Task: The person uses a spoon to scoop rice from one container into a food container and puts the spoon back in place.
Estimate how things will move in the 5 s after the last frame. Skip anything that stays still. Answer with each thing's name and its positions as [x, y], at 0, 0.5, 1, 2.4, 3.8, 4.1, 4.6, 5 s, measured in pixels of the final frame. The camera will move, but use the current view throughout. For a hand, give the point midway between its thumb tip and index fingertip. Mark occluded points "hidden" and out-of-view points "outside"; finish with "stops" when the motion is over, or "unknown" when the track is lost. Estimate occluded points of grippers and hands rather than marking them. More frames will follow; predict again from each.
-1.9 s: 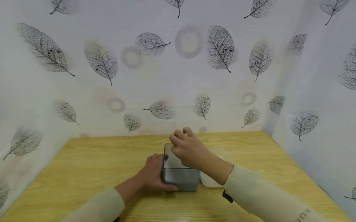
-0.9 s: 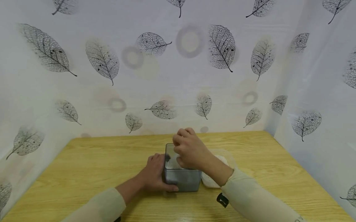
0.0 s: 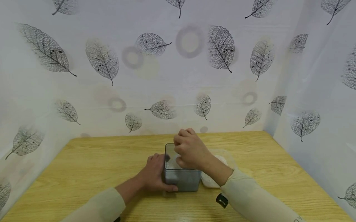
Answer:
translucent white plastic scoop: [176, 163] [176, 163] [176, 164] [180, 158] [223, 149] [219, 159] [226, 160] [217, 159]
right hand: [183, 155] [183, 156] [185, 158] [193, 148] [236, 146] [233, 150] [237, 147] [231, 149]

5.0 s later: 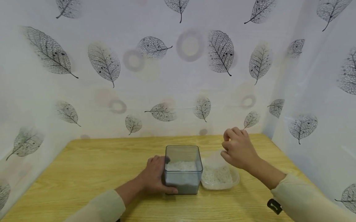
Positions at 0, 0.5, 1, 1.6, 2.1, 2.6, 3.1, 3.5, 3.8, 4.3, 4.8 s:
translucent white plastic scoop: [217, 160] [212, 139] [189, 148] [187, 165] [184, 166] [181, 165] [181, 163] [181, 162] [183, 158] [190, 147] [214, 148]
right hand: [230, 150] [229, 132] [203, 139] [192, 154] [192, 160] [191, 161] [192, 159] [193, 156] [198, 151] [206, 144] [232, 146]

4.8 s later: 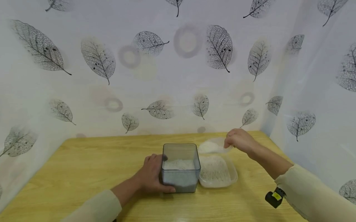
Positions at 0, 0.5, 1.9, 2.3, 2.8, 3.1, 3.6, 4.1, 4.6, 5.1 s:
translucent white plastic scoop: [212, 146] [223, 165] [182, 152] [176, 161] [176, 164] [175, 164] [175, 164] [176, 162] [179, 157] [188, 145]
right hand: [230, 145] [240, 159] [196, 145] [183, 151] [179, 158] [179, 160] [180, 160] [183, 159] [192, 149] [203, 139]

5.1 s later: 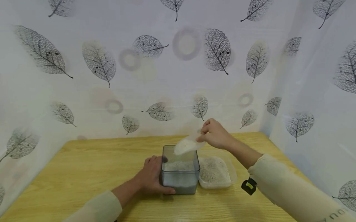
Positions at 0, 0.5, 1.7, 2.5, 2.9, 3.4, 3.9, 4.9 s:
translucent white plastic scoop: [187, 146] [211, 142] [235, 162] [198, 141] [183, 152] [185, 163] [181, 165] [176, 162]
right hand: [202, 140] [226, 138] [244, 150] [213, 134] [190, 143] [188, 154] [189, 160] [186, 155]

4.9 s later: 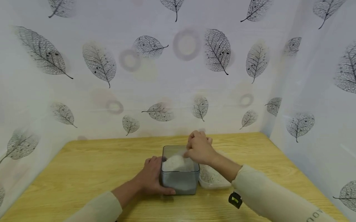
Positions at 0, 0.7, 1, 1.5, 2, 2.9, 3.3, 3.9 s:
translucent white plastic scoop: [176, 162] [182, 152] [186, 146] [204, 143] [220, 151] [219, 154] [203, 136] [184, 159]
right hand: [186, 156] [195, 147] [200, 143] [218, 141] [233, 149] [228, 144] [219, 136] [200, 148]

